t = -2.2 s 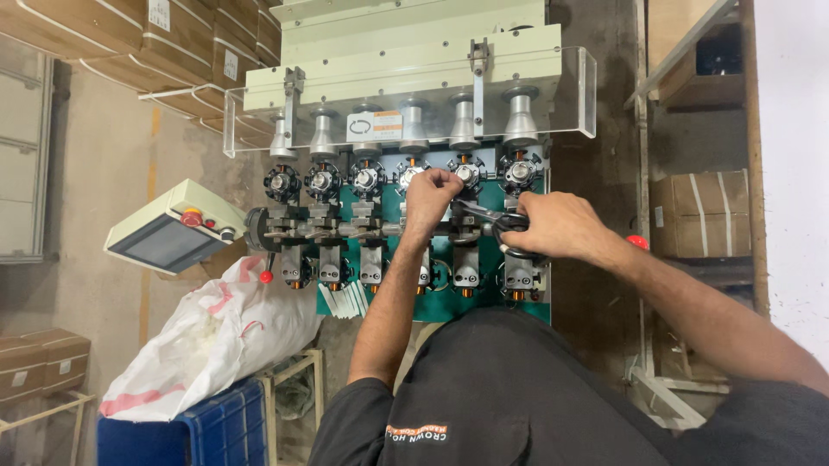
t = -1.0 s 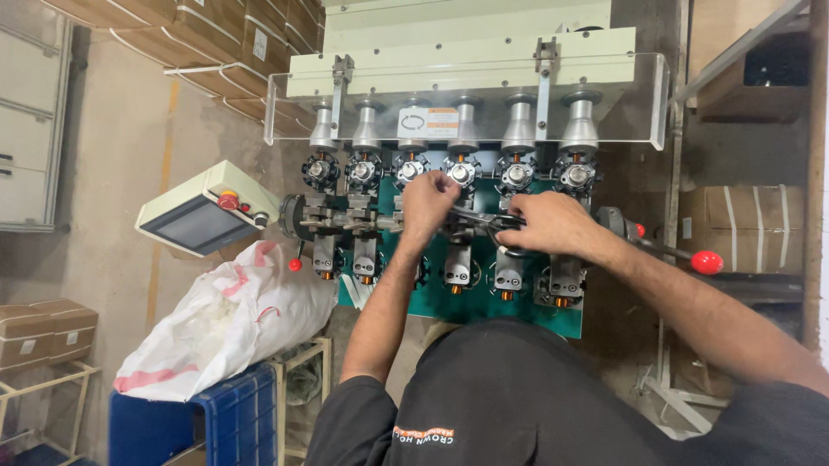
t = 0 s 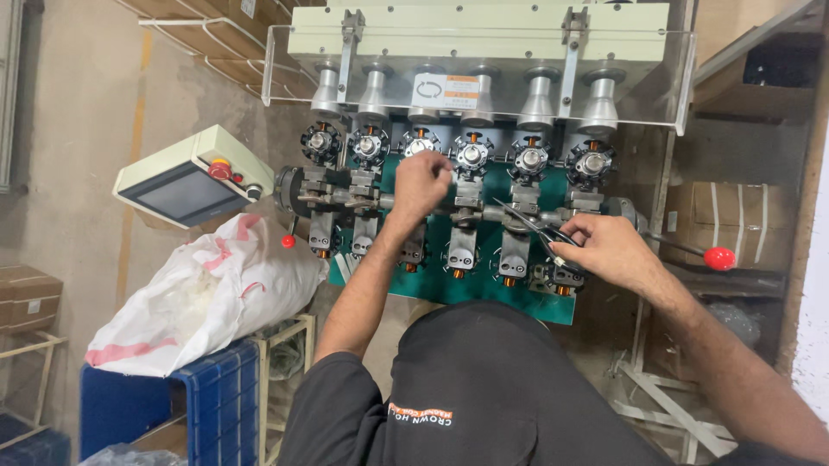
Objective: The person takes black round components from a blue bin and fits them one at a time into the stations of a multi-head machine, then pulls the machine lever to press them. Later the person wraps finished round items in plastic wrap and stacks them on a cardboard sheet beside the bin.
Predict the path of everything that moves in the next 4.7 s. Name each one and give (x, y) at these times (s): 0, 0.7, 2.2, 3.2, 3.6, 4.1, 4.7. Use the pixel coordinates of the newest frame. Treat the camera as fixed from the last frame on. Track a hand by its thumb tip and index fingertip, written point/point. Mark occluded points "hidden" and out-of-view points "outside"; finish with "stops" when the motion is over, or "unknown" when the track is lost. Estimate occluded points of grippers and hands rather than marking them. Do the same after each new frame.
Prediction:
black-handled scissors: (541, 230) (446, 199) (417, 206) (340, 191) (359, 210) (487, 324) (502, 273)
left hand: (445, 171)/(447, 165) (416, 157)/(413, 157) (347, 151)/(348, 145) (321, 134)/(324, 131) (303, 162)/(309, 155) (304, 172)/(307, 165) (289, 275)/(290, 268)
right hand: (555, 250)/(564, 238) (452, 211)/(468, 196) (426, 217)/(441, 206) (347, 202)/(364, 190) (365, 223)/(384, 212) (491, 340)/(498, 331) (481, 268)/(498, 270)

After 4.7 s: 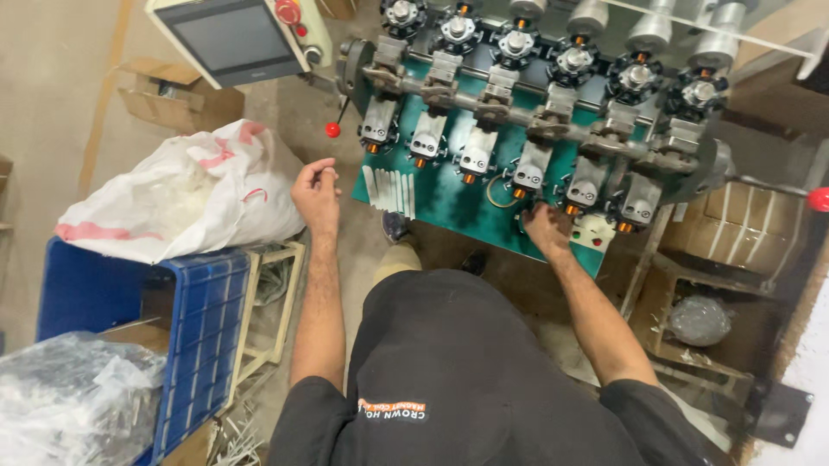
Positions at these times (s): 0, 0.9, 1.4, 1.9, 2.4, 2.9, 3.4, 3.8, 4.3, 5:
black round stator with copper coil: (377, 137) (379, 161) (377, 172) (404, 188) (416, 179) (355, 204) (356, 198) (383, 188) (411, 189) (418, 194)
white tape strip: hidden hidden hidden hidden (374, 175) (408, 198) (368, 184) (421, 174) (437, 192) (436, 196)
left hand: (331, 165)/(333, 157) (389, 136)/(391, 130) (390, 176)/(386, 165) (406, 177)/(405, 168) (425, 176)/(425, 165) (360, 197)/(362, 196) (364, 209)/(356, 179) (395, 196)/(383, 167) (421, 196)/(418, 172) (412, 212)/(436, 155)
right hand: (522, 205)/(538, 211) (396, 143)/(375, 160) (425, 202)/(426, 203) (434, 188)/(432, 183) (419, 201)/(420, 194) (405, 209)/(403, 214) (393, 201)/(402, 212) (445, 181)/(447, 191) (456, 210)/(460, 221) (445, 212)/(445, 183)

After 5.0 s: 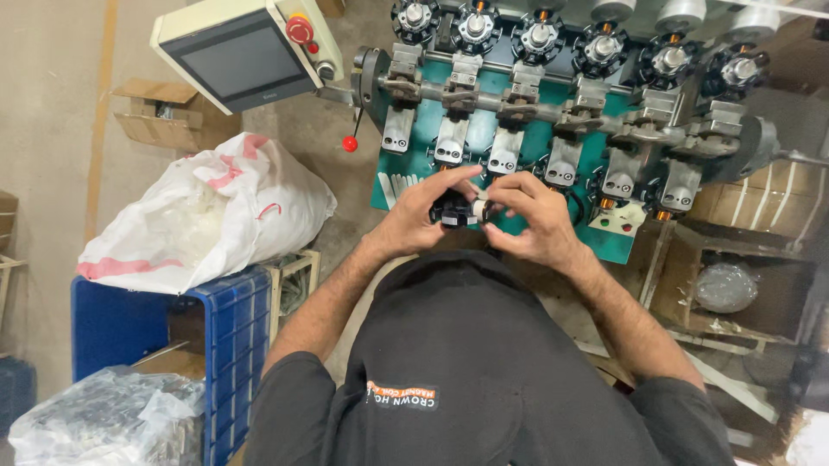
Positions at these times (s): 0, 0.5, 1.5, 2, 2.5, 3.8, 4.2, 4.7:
black round stator with copper coil: (459, 208) (450, 204) hidden hidden hidden (451, 189) stops
black round stator with copper coil: (446, 158) (446, 158) (445, 202) (452, 218) (448, 202) (388, 203) (429, 202) (430, 245)
white tape strip: hidden hidden hidden hidden hidden (414, 199) (446, 195) hidden
left hand: (453, 226)/(476, 167) (439, 179)/(445, 184) (451, 214)/(451, 195) (457, 208)/(458, 201) (440, 178)/(456, 181) (404, 208)/(397, 183) (436, 209)/(440, 181) (434, 238)/(443, 226)
right hand: (488, 224)/(487, 195) (459, 199)/(461, 196) (446, 192)/(447, 181) (467, 194)/(463, 190) (454, 191)/(454, 182) (434, 213)/(440, 223) (465, 192)/(458, 189) (441, 243)/(448, 234)

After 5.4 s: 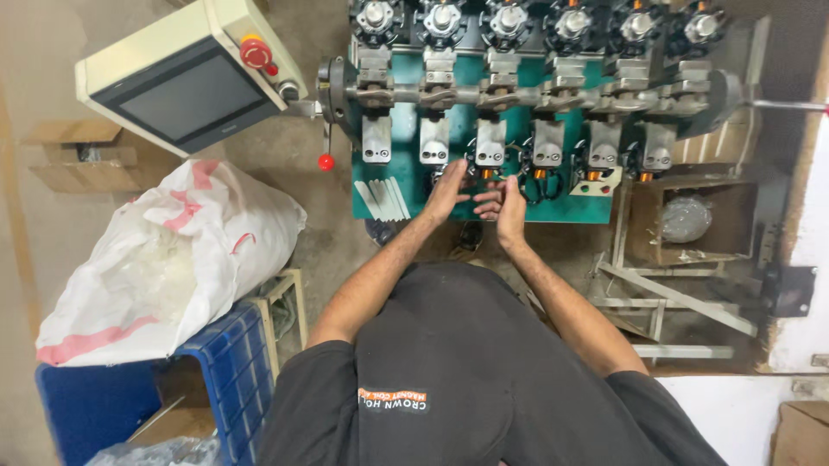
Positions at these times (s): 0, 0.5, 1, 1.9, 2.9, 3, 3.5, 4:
black round stator with copper coil: (487, 166) (487, 172) (454, 203) (422, 206) (371, 236) (369, 231) (423, 230) (429, 237)
white tape strip: hidden hidden hidden hidden (391, 219) (399, 220) (437, 213) hidden
left hand: (463, 157)/(471, 155) (470, 126)/(472, 124) (458, 199)/(450, 183) (422, 194)/(415, 187) (387, 244)/(372, 216) (387, 233)/(373, 210) (436, 228)/(433, 198) (434, 233)/(432, 222)
right hand: (512, 171)/(487, 182) (501, 140)/(468, 164) (473, 192)/(465, 195) (438, 213)/(431, 205) (404, 215)/(411, 223) (416, 223)/(426, 229) (450, 222)/(447, 203) (437, 234)/(441, 232)

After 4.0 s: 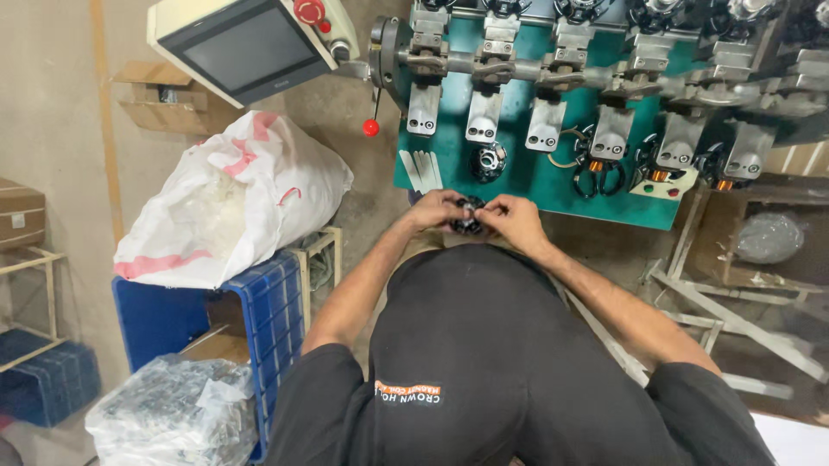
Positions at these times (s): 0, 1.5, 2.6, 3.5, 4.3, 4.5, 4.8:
black round stator with copper coil: (488, 167) outside hidden hidden hidden hidden hidden
black round stator with copper coil: (488, 158) outside hidden hidden hidden hidden hidden
black round stator with copper coil: (468, 216) outside hidden hidden hidden hidden hidden
black round stator with copper coil: (600, 155) (599, 155) (563, 191) (494, 189) (385, 196) (394, 214) (416, 208)
white tape strip: hidden hidden hidden hidden (437, 174) (436, 170) (442, 197)
left hand: (474, 212)/(475, 201) (555, 110)/(572, 109) (566, 192)/(567, 174) (465, 157)/(495, 165) (390, 189)/(390, 185) (404, 207)/(403, 204) (426, 214)/(419, 190)
right hand: (477, 213)/(482, 213) outside (578, 159)/(567, 162) (508, 170)/(510, 167) (435, 182)/(434, 190) (439, 174)/(437, 180) (456, 197)/(465, 206)

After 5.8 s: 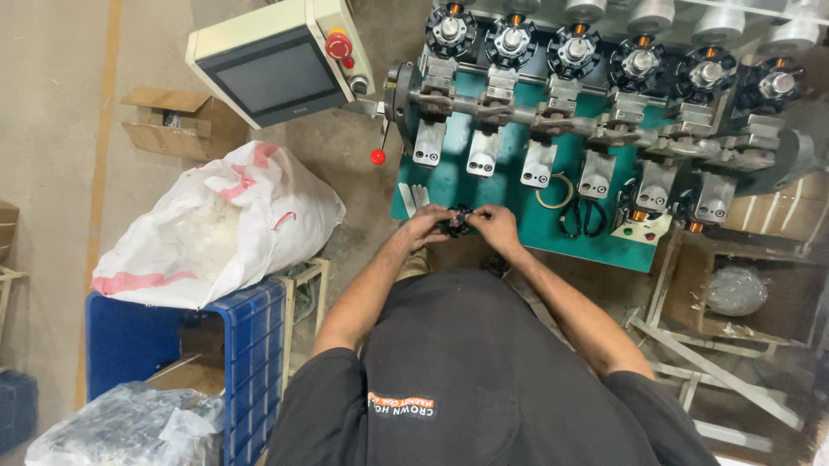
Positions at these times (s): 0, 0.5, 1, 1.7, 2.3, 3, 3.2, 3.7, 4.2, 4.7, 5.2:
black round stator with copper coil: (457, 223) (475, 197) stops
black round stator with copper coil: (642, 205) (642, 205) (648, 210) (653, 217) (560, 254) (509, 238) (482, 217) (475, 197) (393, 221) (415, 234) (470, 230)
white tape strip: hidden hidden hidden hidden hidden hidden hidden hidden (426, 211) (438, 232) (480, 222)
left hand: (459, 208)/(461, 205) (566, 211)/(562, 208) (630, 168)/(633, 155) (647, 159)/(648, 142) (560, 260)/(557, 233) (509, 226)/(507, 216) (473, 200)/(474, 190) (479, 193)/(475, 181) (398, 218)/(398, 217) (426, 242)/(418, 219) (473, 239)/(471, 210)
right hand: (460, 212)/(465, 211) (600, 237)/(593, 231) (683, 185)/(640, 193) (695, 182)/(640, 191) (569, 224)/(548, 245) (520, 211)/(515, 208) (510, 207)/(510, 204) (479, 238)/(477, 232) (427, 218)/(425, 223) (451, 234)/(460, 241) (495, 231)/(493, 217)

